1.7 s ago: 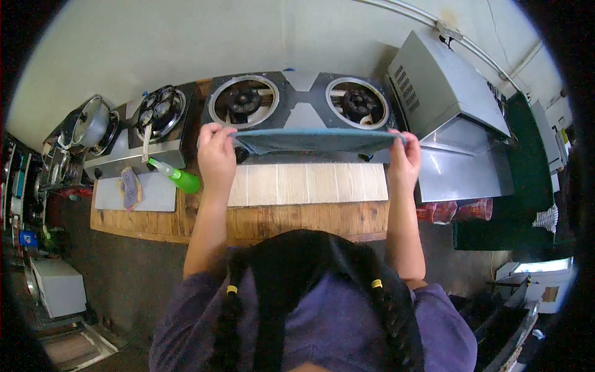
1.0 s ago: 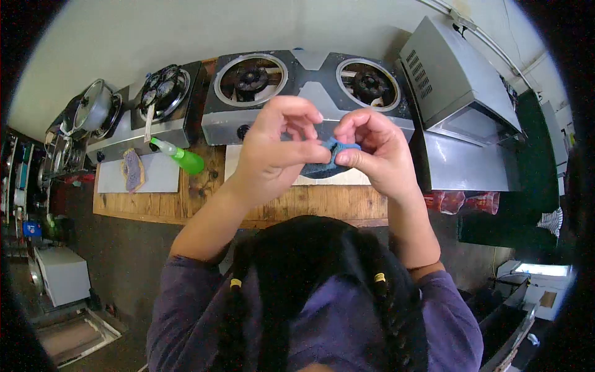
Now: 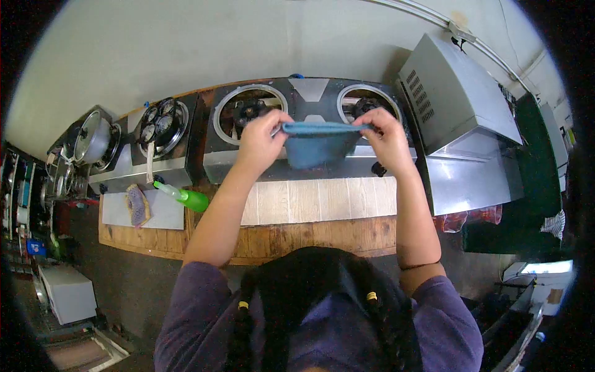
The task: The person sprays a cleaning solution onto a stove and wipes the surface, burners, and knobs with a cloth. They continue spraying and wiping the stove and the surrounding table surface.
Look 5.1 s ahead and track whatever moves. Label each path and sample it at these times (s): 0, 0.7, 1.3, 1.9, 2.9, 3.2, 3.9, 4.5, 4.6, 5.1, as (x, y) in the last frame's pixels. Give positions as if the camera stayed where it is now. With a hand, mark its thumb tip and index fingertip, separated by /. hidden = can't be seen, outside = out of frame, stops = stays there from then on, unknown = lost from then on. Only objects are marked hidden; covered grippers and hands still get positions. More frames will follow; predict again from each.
blue cleaning cloth: (321, 144) (311, 123) (295, 106) (292, 90) (315, 125) (294, 92) (285, 89) (214, 97) (209, 104) (250, 145)
left hand: (287, 131)/(288, 123) (273, 179)/(276, 181) (267, 178)/(280, 182) (267, 180)/(280, 184) (266, 180)/(283, 185) (266, 181)/(279, 184) (269, 180)/(279, 185) (272, 182)/(285, 184) stops
right hand: (364, 132)/(359, 125) (295, 137)/(297, 114) (289, 113)/(286, 100) (285, 94)/(284, 81) (308, 133)/(312, 115) (288, 92)/(287, 79) (280, 88)/(278, 78) (200, 99)/(200, 88) (193, 113)/(193, 100) (256, 158)/(239, 148)

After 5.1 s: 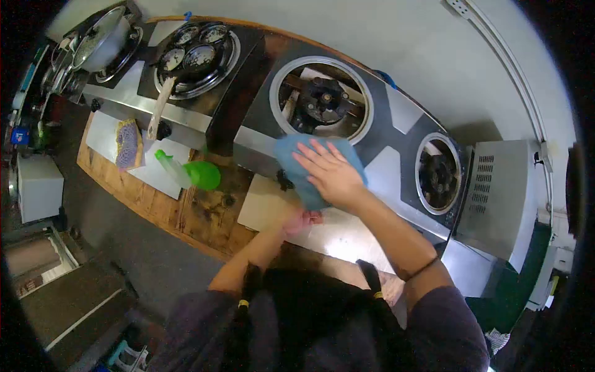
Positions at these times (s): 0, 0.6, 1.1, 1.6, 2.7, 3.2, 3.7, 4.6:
blue cleaning cloth: (320, 169) (288, 150) (403, 196) (388, 141) (424, 132) (400, 159) (374, 192) (374, 192)
green spray bottle: (192, 174) (192, 174) (192, 174) (192, 174) (192, 174) (192, 174) (192, 174) (390, 189)
left hand: (304, 192)/(317, 197) (310, 194)/(316, 201) (307, 193)/(314, 205) (304, 192)/(312, 205) (288, 187)/(305, 201) (293, 185)/(312, 195) (296, 181)/(318, 192) (300, 188)/(315, 199)
right hand: (312, 179)/(298, 155) (270, 159)/(256, 137) (390, 199)/(398, 174) (374, 131)/(386, 110) (436, 120)/(448, 122) (393, 146)/(417, 137) (270, 199)/(281, 155) (415, 173)/(429, 145)

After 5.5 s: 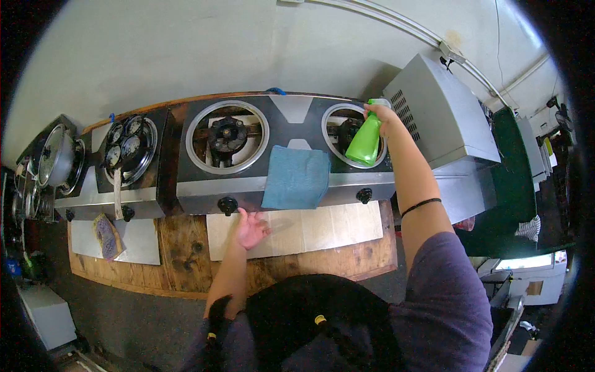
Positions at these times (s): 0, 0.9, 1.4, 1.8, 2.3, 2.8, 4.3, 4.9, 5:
blue cleaning cloth: (297, 178) (297, 178) (297, 178) (297, 178) (305, 132) (323, 108) (347, 185) (356, 182) (336, 180)
green spray bottle: (367, 136) (389, 147) (313, 237) (301, 234) stops
right hand: (363, 105)/(366, 108) (391, 117)/(393, 118) (303, 239)/(309, 218) (315, 201)/(313, 185) (290, 128)/(295, 110) (321, 91)/(325, 95) (335, 189)/(345, 168) (343, 181)/(358, 164) (323, 187)/(331, 166)

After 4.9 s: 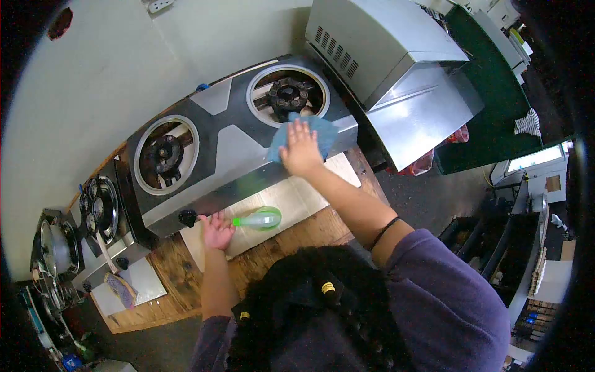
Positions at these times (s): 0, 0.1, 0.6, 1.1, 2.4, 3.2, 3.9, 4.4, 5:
blue cleaning cloth: (303, 140) (279, 148) (271, 138) (312, 135) (205, 177) (159, 211) (217, 111) (228, 169) (203, 133)
right hand: (283, 147)/(292, 123) (263, 163)/(262, 139) (286, 126)/(271, 104) (318, 137)/(310, 124) (218, 187)/(199, 185) (166, 217)/(154, 216) (213, 118)/(208, 109) (233, 181)/(222, 174) (205, 145)/(198, 135)

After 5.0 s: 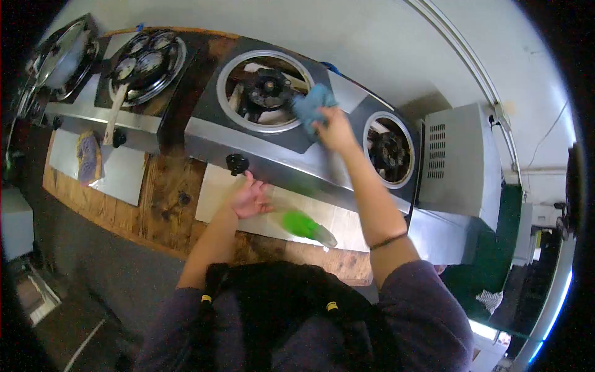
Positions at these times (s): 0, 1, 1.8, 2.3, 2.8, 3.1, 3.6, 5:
blue cleaning cloth: (314, 109) (249, 163) (268, 172) (281, 139) (293, 147) stops
green spray bottle: (305, 227) (305, 227) (305, 227) (305, 227) (304, 232) (272, 228) (259, 236) (322, 285)
left hand: (248, 171)/(272, 180) (236, 174)/(263, 180) (237, 172)/(263, 180) (237, 172)/(266, 178) (243, 177)/(262, 186) (248, 180)/(270, 185) (237, 193)/(253, 192) (182, 132)/(194, 140)
right hand: (315, 125)/(318, 111) (268, 188)/(260, 180) (289, 190)/(275, 183) (300, 151)/(286, 135) (300, 245)/(304, 214) (272, 234)/(269, 214) (242, 205)/(245, 192) (331, 269)/(345, 265)

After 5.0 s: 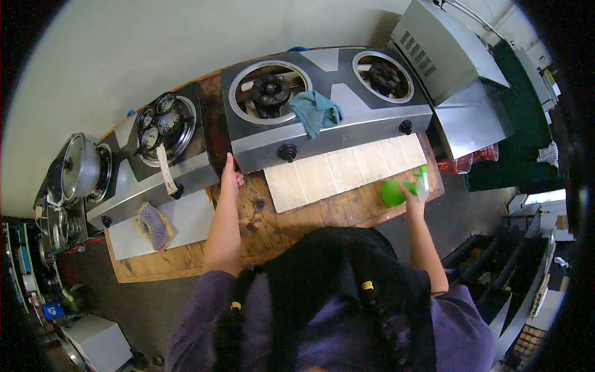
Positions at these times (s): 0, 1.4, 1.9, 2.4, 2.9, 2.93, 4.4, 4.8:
blue cleaning cloth: (315, 112) (260, 165) (264, 167) (281, 141) (277, 154) (274, 151) (302, 155) (283, 159)
green spray bottle: (402, 191) (374, 184) stops
left hand: (228, 153)/(240, 156) (217, 157)/(239, 156) (215, 156)/(237, 154) (219, 157)/(240, 156) stops
right hand: (403, 184)/(411, 175) (264, 181)/(259, 178) (260, 183)/(261, 182) (290, 143)/(288, 143) (276, 166)/(277, 164) (274, 162)/(273, 160) (317, 154)/(315, 142) (288, 163)/(292, 147)

